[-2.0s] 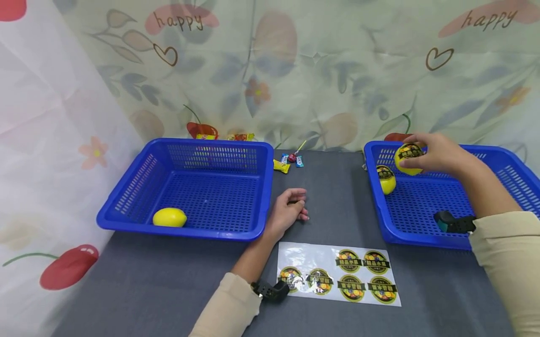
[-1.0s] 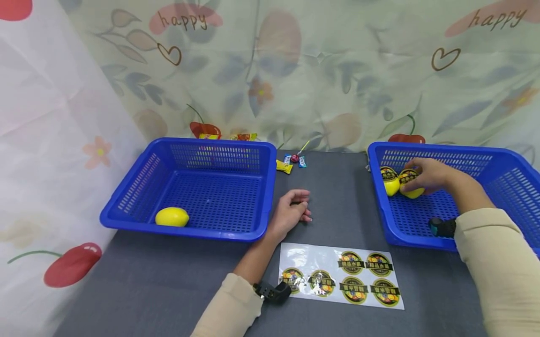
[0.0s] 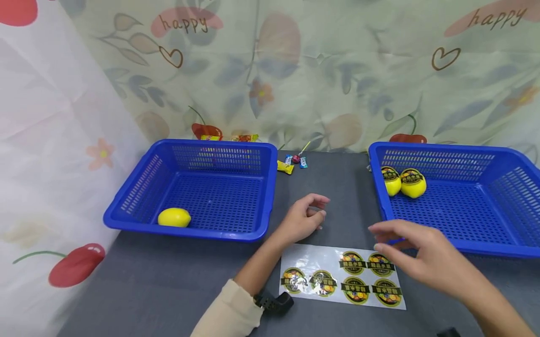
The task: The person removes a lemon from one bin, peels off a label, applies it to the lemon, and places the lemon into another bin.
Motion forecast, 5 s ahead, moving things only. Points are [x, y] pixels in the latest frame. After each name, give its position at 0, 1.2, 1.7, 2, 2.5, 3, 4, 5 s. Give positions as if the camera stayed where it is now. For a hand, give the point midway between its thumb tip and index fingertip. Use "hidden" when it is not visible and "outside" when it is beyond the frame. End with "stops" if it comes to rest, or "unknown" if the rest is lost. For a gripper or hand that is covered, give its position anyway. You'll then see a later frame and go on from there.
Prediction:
yellow lemon: [174, 218] [179, 218] [178, 212] [177, 211] [179, 210] [192, 198] [252, 177] [319, 195]
left hand: [324, 206] [190, 213] [191, 211] [191, 210] [194, 210] [204, 196] [259, 176] [322, 193]
right hand: [369, 237] [367, 268] stops

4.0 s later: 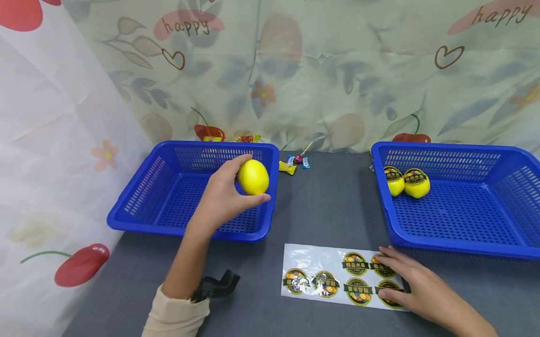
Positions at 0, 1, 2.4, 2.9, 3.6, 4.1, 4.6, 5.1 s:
yellow lemon: [253, 178] [322, 195] [318, 199] stops
round black and gold sticker: [355, 264] [355, 264] [355, 264] [355, 264] [357, 264] [358, 266] [345, 229] [319, 189]
left hand: [261, 177] [324, 194] [350, 240] [352, 260] [354, 257] [353, 260] [345, 224] [323, 183]
right hand: [370, 271] [370, 272] [371, 271] [372, 271] [372, 271] [372, 271] [372, 271] [350, 239]

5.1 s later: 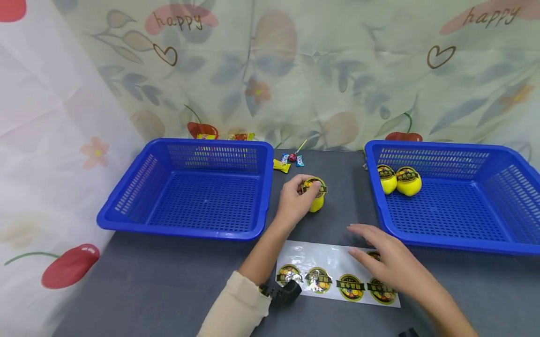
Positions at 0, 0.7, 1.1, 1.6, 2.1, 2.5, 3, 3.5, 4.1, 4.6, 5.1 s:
round black and gold sticker: [313, 187] [305, 187] [304, 189] [304, 189] [304, 189] [309, 191] [313, 192] [320, 191] [323, 192] stops
left hand: [317, 182] [307, 179] [307, 181] [307, 182] [307, 182] [308, 184] [310, 185] [315, 190] [311, 194] stops
right hand: [344, 237] [322, 186] [315, 183] [313, 182] [314, 183] [315, 184] [317, 185] [324, 186] [327, 186] [325, 181] [316, 189]

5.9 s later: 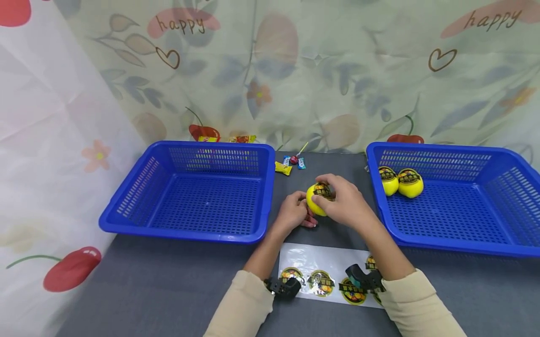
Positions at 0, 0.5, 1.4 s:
yellow lemon: [321, 199] [356, 173] [406, 202]
round black and gold sticker: [324, 192] [363, 166] [408, 195]
right hand: [314, 187] [353, 161] [394, 190]

